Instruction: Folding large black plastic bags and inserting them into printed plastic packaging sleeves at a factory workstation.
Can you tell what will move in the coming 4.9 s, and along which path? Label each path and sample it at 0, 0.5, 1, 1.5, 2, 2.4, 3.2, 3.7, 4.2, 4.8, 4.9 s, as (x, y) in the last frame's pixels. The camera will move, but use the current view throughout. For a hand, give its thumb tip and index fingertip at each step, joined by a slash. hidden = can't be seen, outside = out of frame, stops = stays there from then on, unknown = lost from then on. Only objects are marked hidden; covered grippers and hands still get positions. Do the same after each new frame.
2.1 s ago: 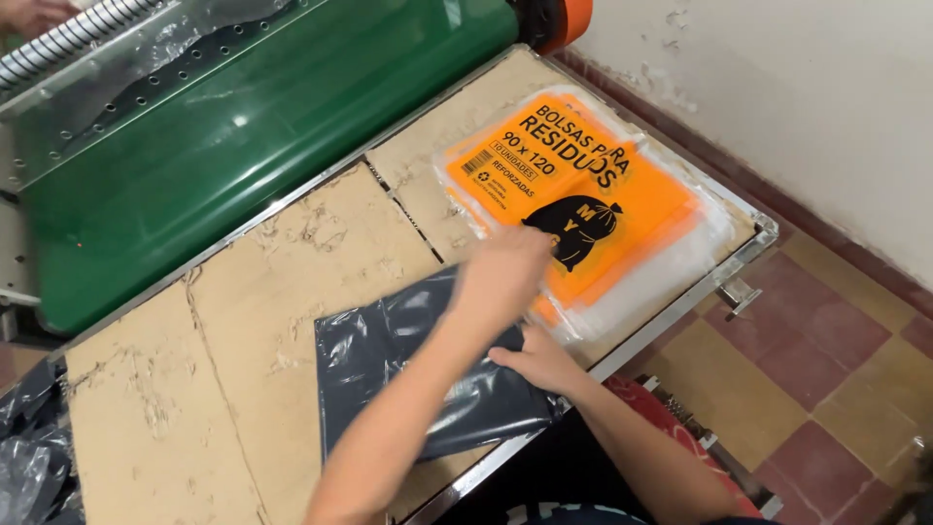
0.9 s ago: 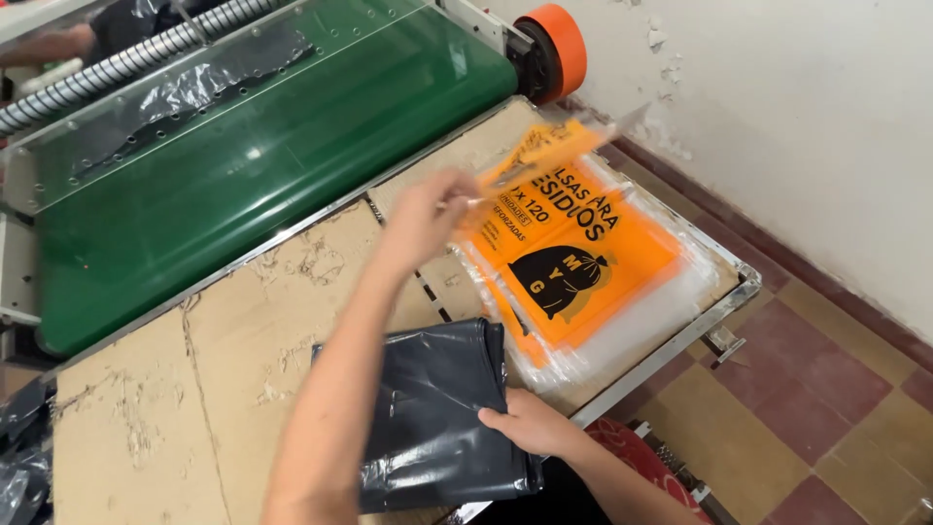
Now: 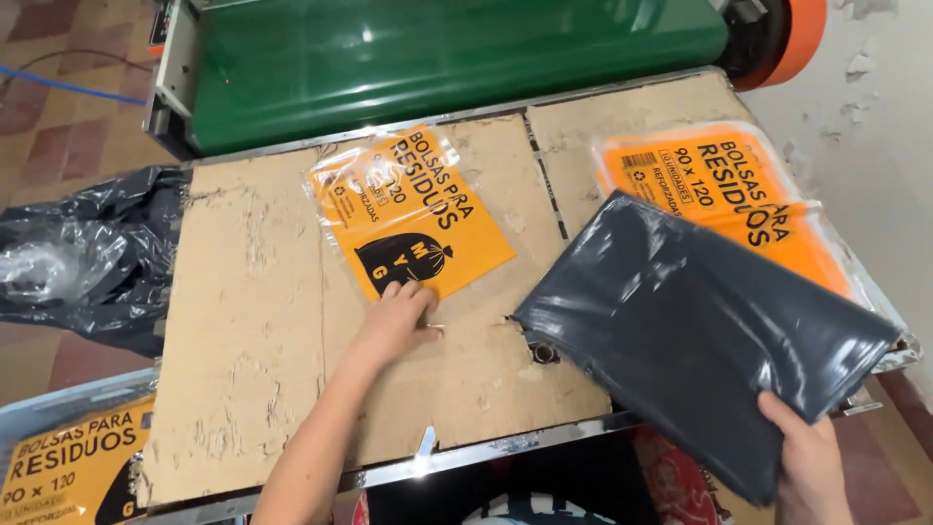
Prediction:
black plastic bags: (703, 335) (570, 397) (556, 390) (513, 329) (447, 375) (448, 391) (483, 485) (404, 305) (358, 332) (270, 384) (139, 426)
orange printed packaging sleeve: (411, 216) (409, 220) (404, 220) (376, 225) (386, 229) (380, 236) (438, 362) (385, 229) (390, 248) (244, 408) (117, 474)
left hand: (436, 333)/(424, 319) (424, 294)/(421, 302) (433, 302)/(422, 301) (366, 338)/(363, 338) (350, 339)/(347, 337) (346, 363)/(345, 369) outside (336, 345)/(329, 360) (394, 389)/(372, 361) (207, 497)/(196, 464) outside
right hand: (759, 395)/(764, 375) (660, 423)/(663, 405) (648, 399)/(645, 395) (578, 362)/(584, 350) (535, 359)/(527, 360) (495, 279)/(499, 295) (566, 440)/(579, 447) (491, 278)/(491, 290) (455, 281)/(465, 279) (384, 400)/(369, 414) (382, 388)/(376, 398)

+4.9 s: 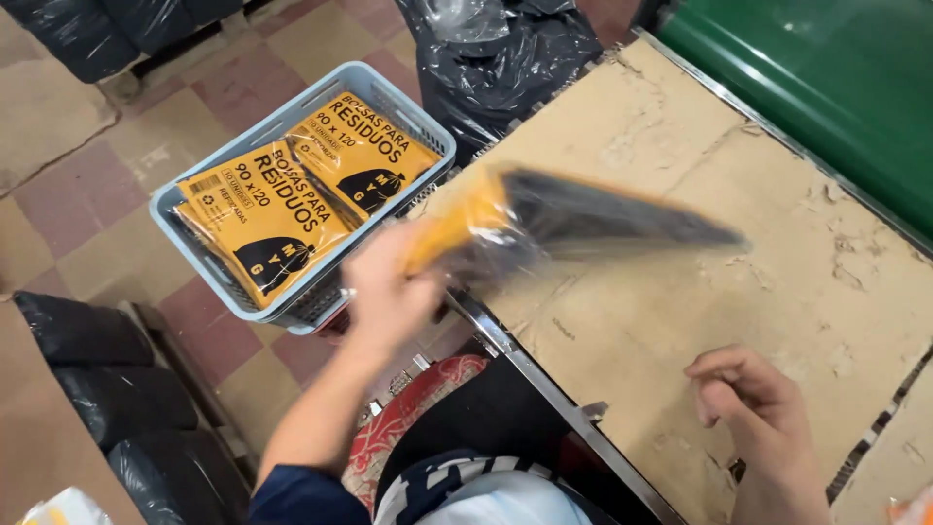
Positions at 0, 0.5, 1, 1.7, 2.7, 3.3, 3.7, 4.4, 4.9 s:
black plastic bags: (590, 219) (271, 78) hidden hidden hidden hidden hidden hidden hidden
orange printed packaging sleeve: (510, 219) (250, 89) (360, 151) (351, 151) stops
black plastic bags: hidden hidden hidden outside (906, 241) (734, 354) (786, 334) (796, 235) (750, 288)
left hand: (432, 262)/(445, 227) (206, 137)/(198, 110) (368, 180)/(374, 180) (676, 213)/(680, 219) (671, 138)/(674, 161) (471, 249)/(459, 261) (486, 268)/(507, 286) (586, 192)/(544, 190) (485, 229)/(457, 238)
right hand: (710, 383)/(692, 381) (722, 359)/(711, 359) (796, 395)/(783, 382) outside/(893, 252) outside unknown

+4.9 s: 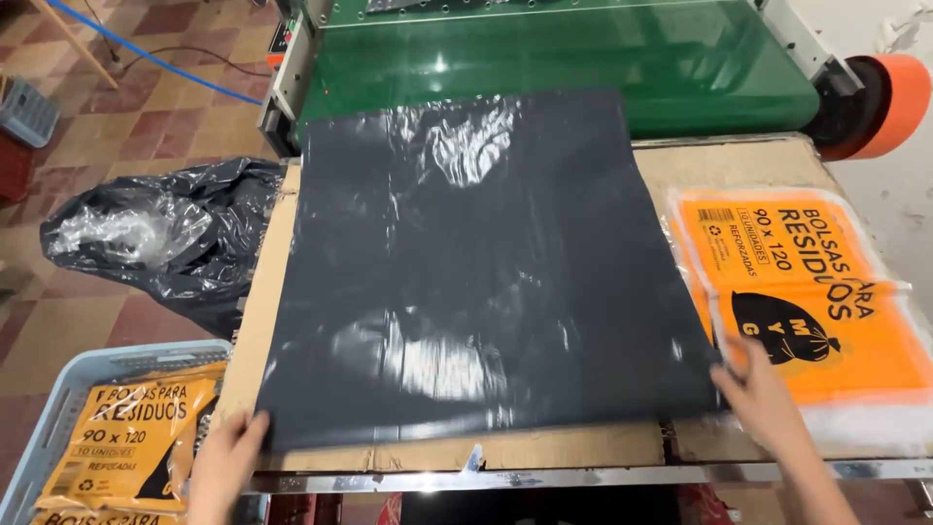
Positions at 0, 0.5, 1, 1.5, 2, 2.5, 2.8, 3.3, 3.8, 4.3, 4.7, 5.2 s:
black plastic bags: (474, 277) (483, 304) (481, 301) (457, 280) (463, 285) (507, 335) (503, 346) (505, 344) (504, 344) (483, 275) (477, 320) (478, 324)
left hand: (264, 415)/(245, 447) (474, 438)/(467, 380) (473, 261)/(466, 232) (470, 251)/(464, 224) (468, 255)/(461, 221) (394, 240)/(384, 213) (324, 254)/(320, 232) (326, 227)/(316, 216) (343, 238)/(333, 220) (277, 209)/(273, 204) (301, 407)/(297, 395) (491, 306)/(480, 272)
right hand: (714, 369)/(729, 338) (529, 457)/(511, 394) (502, 253)/(510, 221) (585, 146)/(628, 132) (597, 151)/(611, 138) (660, 201)/(646, 204) (656, 252)/(640, 248) (595, 227)/(571, 219) (585, 221)/(586, 202) (667, 168)/(665, 163) (651, 375)/(643, 369) (477, 297)/(486, 264)

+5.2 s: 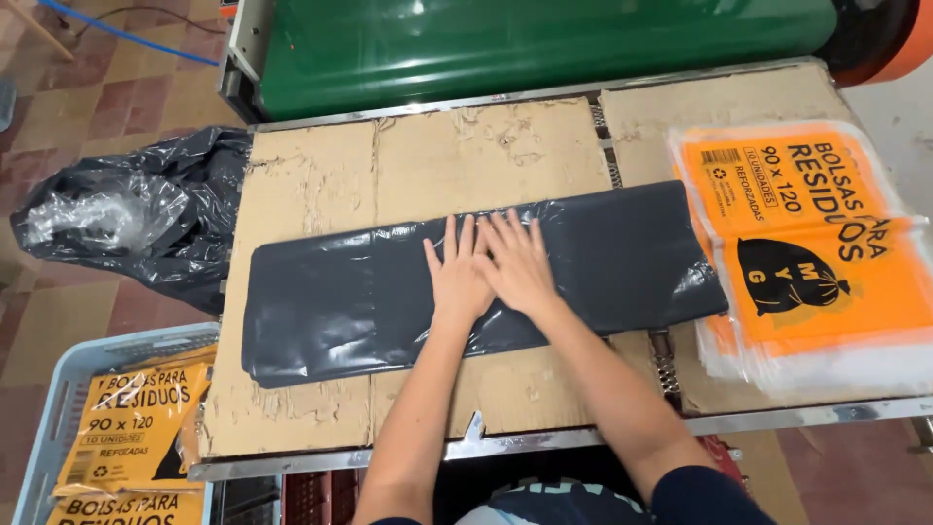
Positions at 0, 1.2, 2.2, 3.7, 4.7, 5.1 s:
black plastic bags: (481, 284) (530, 344) (580, 308) (571, 306) (653, 309) (844, 368)
orange printed packaging sleeve: (799, 241) (799, 241) (799, 241) (811, 237) (539, 152) (543, 176)
left hand: (493, 265)/(479, 230) (481, 360)/(481, 367) (562, 238)/(535, 226) (835, 318)/(826, 320) (551, 239)/(541, 232) (572, 249)/(542, 234)
right hand: (478, 257)/(486, 221) (490, 440)/(476, 417) (663, 369)/(663, 351) (652, 347)/(638, 331) (707, 346)/(717, 327) (899, 449)/(911, 427)

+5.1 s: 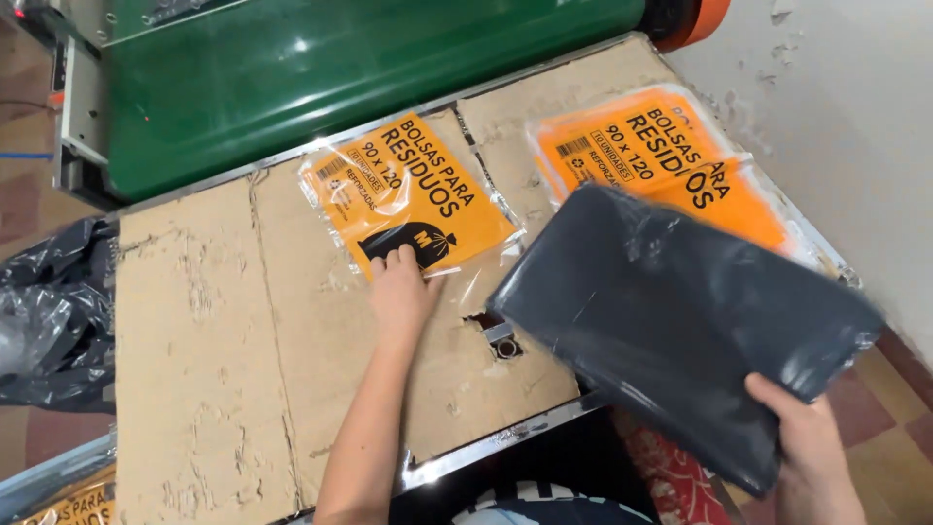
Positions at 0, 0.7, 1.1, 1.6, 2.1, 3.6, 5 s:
black plastic bags: (685, 321) (537, 312) (451, 375) (465, 394) (501, 478) outside hidden
orange printed packaging sleeve: (411, 201) (381, 215) (369, 221) (390, 249) (451, 355) (360, 437) outside
left hand: (442, 270)/(412, 262) (394, 324)/(384, 317) (342, 345)/(336, 352) (361, 386)/(359, 393) (417, 522)/outside outside outside
right hand: (745, 380)/(754, 355) (586, 349)/(590, 335) (547, 349)/(555, 362) (503, 293)/(516, 304) (562, 425)/(550, 433) (416, 522)/(376, 483) (413, 380)/(402, 381)

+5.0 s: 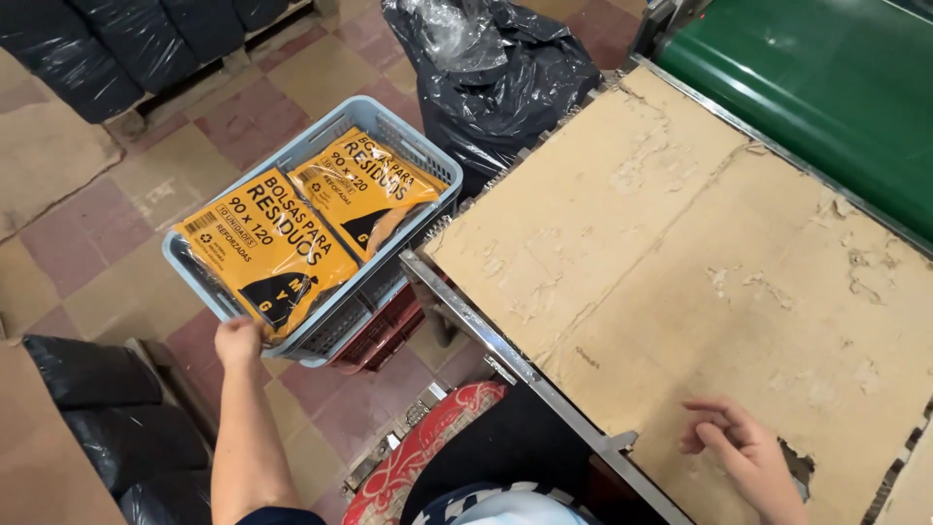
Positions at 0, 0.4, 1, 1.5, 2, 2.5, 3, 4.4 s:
orange printed packaging sleeve: (265, 251) (294, 237) (294, 237) hidden hidden hidden hidden hidden
black plastic bags: hidden hidden outside outside outside outside (927, 515) outside
left hand: (263, 326)/(252, 321) (454, 184)/(454, 175) (824, 218)/(818, 214) (830, 135)/(806, 151) (846, 141)/(812, 144) (756, 241)/(735, 203) unknown
right hand: (704, 424)/(687, 408) (814, 418)/(811, 403) (860, 437)/(865, 424) (865, 435)/(870, 421) outside outside outside outside

